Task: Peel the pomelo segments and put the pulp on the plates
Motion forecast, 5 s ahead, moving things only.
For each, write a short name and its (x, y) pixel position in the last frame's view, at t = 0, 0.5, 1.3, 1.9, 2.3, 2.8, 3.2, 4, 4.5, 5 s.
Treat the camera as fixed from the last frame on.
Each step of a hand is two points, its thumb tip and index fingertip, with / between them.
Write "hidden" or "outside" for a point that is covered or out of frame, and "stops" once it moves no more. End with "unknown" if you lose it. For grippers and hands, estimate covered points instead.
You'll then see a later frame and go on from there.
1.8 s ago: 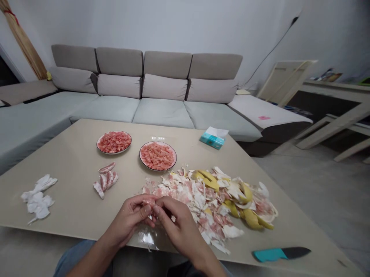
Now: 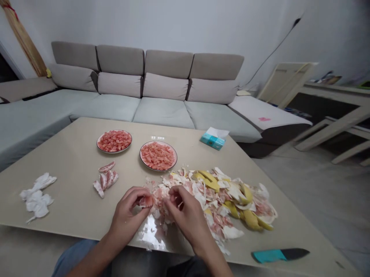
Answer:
pink pomelo segment: (146, 202) (150, 203) (153, 202) (152, 203) (150, 201) (150, 203) (150, 199) (146, 183) (156, 206) (156, 206)
left hand: (149, 205)/(152, 197) (154, 207)/(153, 201) (152, 204)/(149, 198) (154, 205)/(155, 201) (152, 199)/(152, 202) (150, 197)/(149, 200) (148, 194)/(148, 196) (160, 180)/(160, 182) (151, 207)/(162, 201) (152, 211)/(163, 205)
right hand: (164, 201)/(167, 197) (157, 203)/(152, 198) (163, 197)/(157, 196) (159, 196)/(154, 198) (152, 203)/(153, 199) (154, 203)/(156, 207) (156, 199)/(156, 200) (169, 198)/(166, 196) (159, 204)/(157, 205) (154, 211)/(154, 202)

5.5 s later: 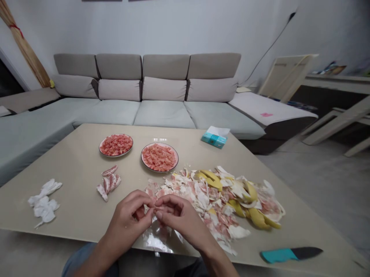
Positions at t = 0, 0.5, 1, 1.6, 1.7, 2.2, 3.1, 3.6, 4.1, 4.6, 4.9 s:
pink pomelo segment: (154, 209) (145, 211) (144, 203) (143, 202) (141, 196) (147, 209) (149, 212) (150, 212) (150, 212) (147, 211) (145, 211)
left hand: (153, 209)/(157, 210) (155, 213)/(153, 217) (151, 201)/(151, 209) (152, 198)/(153, 206) (149, 194)/(150, 198) (138, 191)/(151, 191) (150, 214)/(149, 211) (148, 211)/(148, 212) (148, 213)/(148, 212) (146, 210)/(146, 210) (144, 211)/(145, 207)
right hand: (155, 212)/(156, 206) (158, 210)/(158, 215) (167, 193)/(165, 200) (157, 146)/(157, 144) (159, 147)/(158, 146) (149, 217)/(146, 203) (153, 213)/(150, 213) (155, 208)/(153, 209) (154, 209)/(154, 210) (161, 200)/(159, 202) (164, 199)/(159, 202)

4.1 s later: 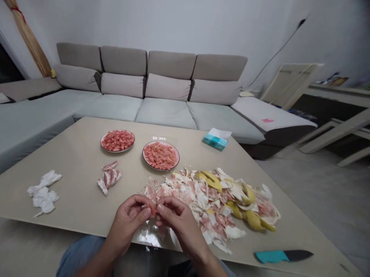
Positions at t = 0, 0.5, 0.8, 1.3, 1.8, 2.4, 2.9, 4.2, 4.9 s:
pink pomelo segment: (153, 209) (150, 208) (148, 207) (152, 209) (147, 206) (148, 200) (150, 201) (154, 208) (153, 210)
left hand: (151, 209)/(150, 209) (149, 206)/(149, 207) (147, 207)/(148, 204) (151, 211)/(149, 210) (146, 206)/(146, 200) (148, 199)/(149, 196) (150, 201)/(152, 197) (154, 209)/(152, 206) (153, 213)/(153, 210)
right hand: (158, 206)/(157, 207) (165, 198)/(162, 200) (168, 196)/(162, 199) (157, 206)/(154, 215) (167, 199)/(164, 199) (178, 166)/(174, 168) (167, 169)/(165, 166) (156, 211)/(157, 205) (157, 209)/(155, 209)

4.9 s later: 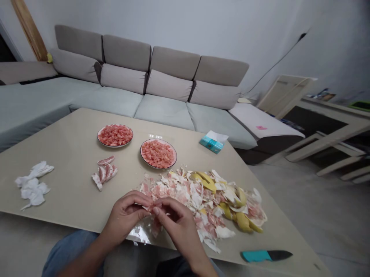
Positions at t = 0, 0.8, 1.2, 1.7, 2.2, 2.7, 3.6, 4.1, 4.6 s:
pink pomelo segment: (150, 208) (145, 199) (140, 193) (147, 200) (148, 200) (144, 200) (140, 196) stops
left hand: (150, 211)/(150, 208) (146, 200)/(146, 194) (140, 190)/(138, 187) (146, 201)/(145, 199) (146, 200)/(143, 199) (143, 198)/(139, 198) (138, 194)/(136, 194) (139, 195)/(138, 195) (140, 198)/(137, 195)
right hand: (154, 207)/(152, 207) (164, 175)/(161, 174) (163, 168)/(159, 166) (150, 199)/(148, 200) (152, 199)/(151, 208) (147, 201)/(145, 211) (143, 200)/(144, 195) (150, 199)/(147, 203) (148, 196)/(147, 204)

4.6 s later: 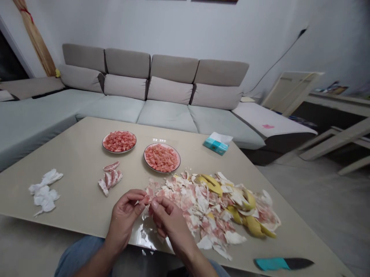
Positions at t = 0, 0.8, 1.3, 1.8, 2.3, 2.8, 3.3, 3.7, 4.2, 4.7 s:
pink pomelo segment: (147, 201) (146, 200) (147, 202) (144, 196) (143, 192) (145, 197) (152, 208) stops
left hand: (144, 202)/(142, 200) (144, 200)/(142, 198) (147, 204)/(145, 203) (141, 195)/(140, 194) (141, 192)/(140, 189) (144, 196)/(144, 190) (152, 208)/(153, 205) (153, 208)/(157, 205) (151, 206)/(157, 200) (153, 206)/(159, 201)
right hand: (152, 200)/(152, 208) (152, 204)/(151, 203) (150, 204)/(150, 210) (159, 199)/(157, 204) (170, 142)/(170, 141) (161, 177)/(159, 177) (157, 209)/(154, 208) (164, 204)/(163, 212) (161, 208)/(158, 215) (160, 213)/(155, 213)

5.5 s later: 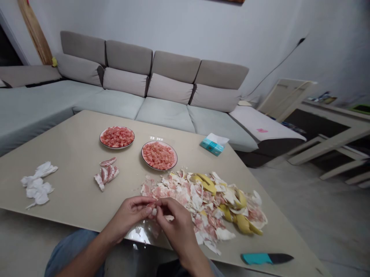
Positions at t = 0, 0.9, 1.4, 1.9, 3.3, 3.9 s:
left hand: (154, 208)/(157, 201) (152, 208)/(151, 203) (152, 209)/(153, 205) (153, 213)/(154, 209) (149, 202)/(151, 201) (149, 204)/(152, 202)
right hand: (160, 208)/(154, 208) (157, 207)/(152, 204) (159, 208)/(152, 206) (160, 211)/(158, 215) (155, 203)/(157, 212) (157, 201)/(157, 210)

